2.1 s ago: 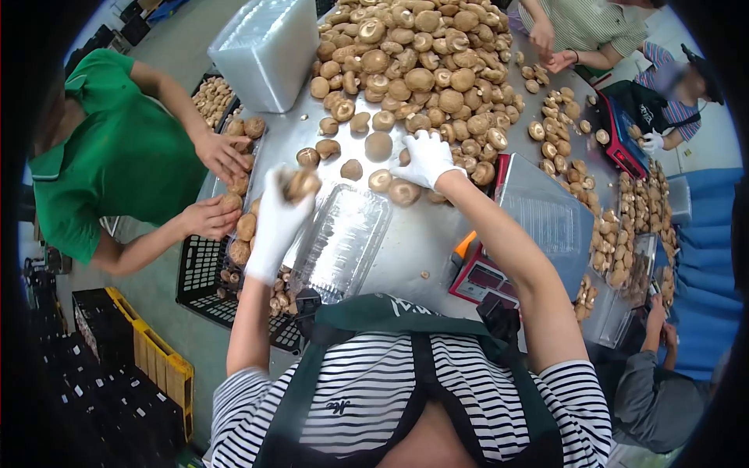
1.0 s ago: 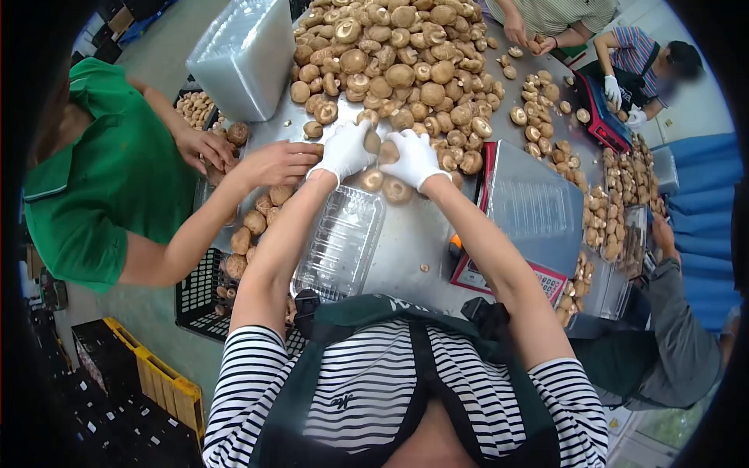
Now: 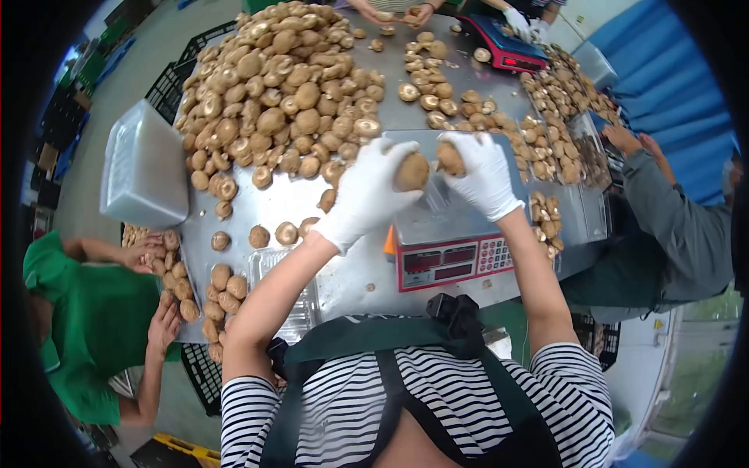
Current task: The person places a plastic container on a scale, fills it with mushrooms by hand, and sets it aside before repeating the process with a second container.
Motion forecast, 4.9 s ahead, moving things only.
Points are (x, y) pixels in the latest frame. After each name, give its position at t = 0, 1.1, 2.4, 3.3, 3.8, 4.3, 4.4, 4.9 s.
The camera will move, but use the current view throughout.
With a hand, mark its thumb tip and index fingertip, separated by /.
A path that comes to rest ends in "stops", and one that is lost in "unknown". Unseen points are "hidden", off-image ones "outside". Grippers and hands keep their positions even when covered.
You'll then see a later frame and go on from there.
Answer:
round brown mushroom: (411, 172) (423, 179) (450, 185) stops
handful of brown mushrooms: (451, 158) (455, 173) (446, 172) stops
light brown mushroom: hidden hidden hidden hidden (346, 206) (328, 181) (346, 136) hidden
left hand: (414, 194)/(413, 148) (429, 193)/(437, 158) (277, 319)/(277, 300) (318, 235)/(311, 217) (331, 204)/(319, 186) (318, 151)/(310, 137) (334, 135)/(328, 118) (264, 119)/(261, 112)
right hand: (443, 172)/(443, 140) (449, 190)/(454, 153) (349, 141)/(340, 120) (321, 131)/(311, 127) (359, 209)/(366, 195) (337, 200)/(337, 173) (347, 154)/(340, 124) (368, 115)/(364, 109)

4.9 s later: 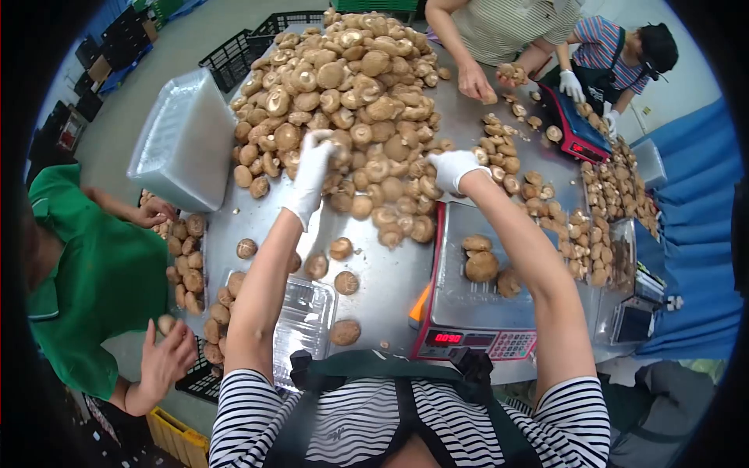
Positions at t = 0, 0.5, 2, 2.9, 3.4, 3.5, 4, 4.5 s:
left hand: (333, 146)/(332, 135) (335, 141)/(336, 134) (464, 304)/(478, 274) (499, 264)/(513, 241) (482, 274)/(491, 237) (480, 270)/(489, 229) (458, 277)/(452, 217) (480, 302)/(503, 254)
right hand: (438, 176)/(435, 165) (424, 195)/(429, 174) (552, 268)/(564, 253) (518, 261)/(520, 241) (501, 273)/(512, 246) (515, 271)/(526, 246) (583, 304)/(587, 291) (520, 292)/(540, 272)

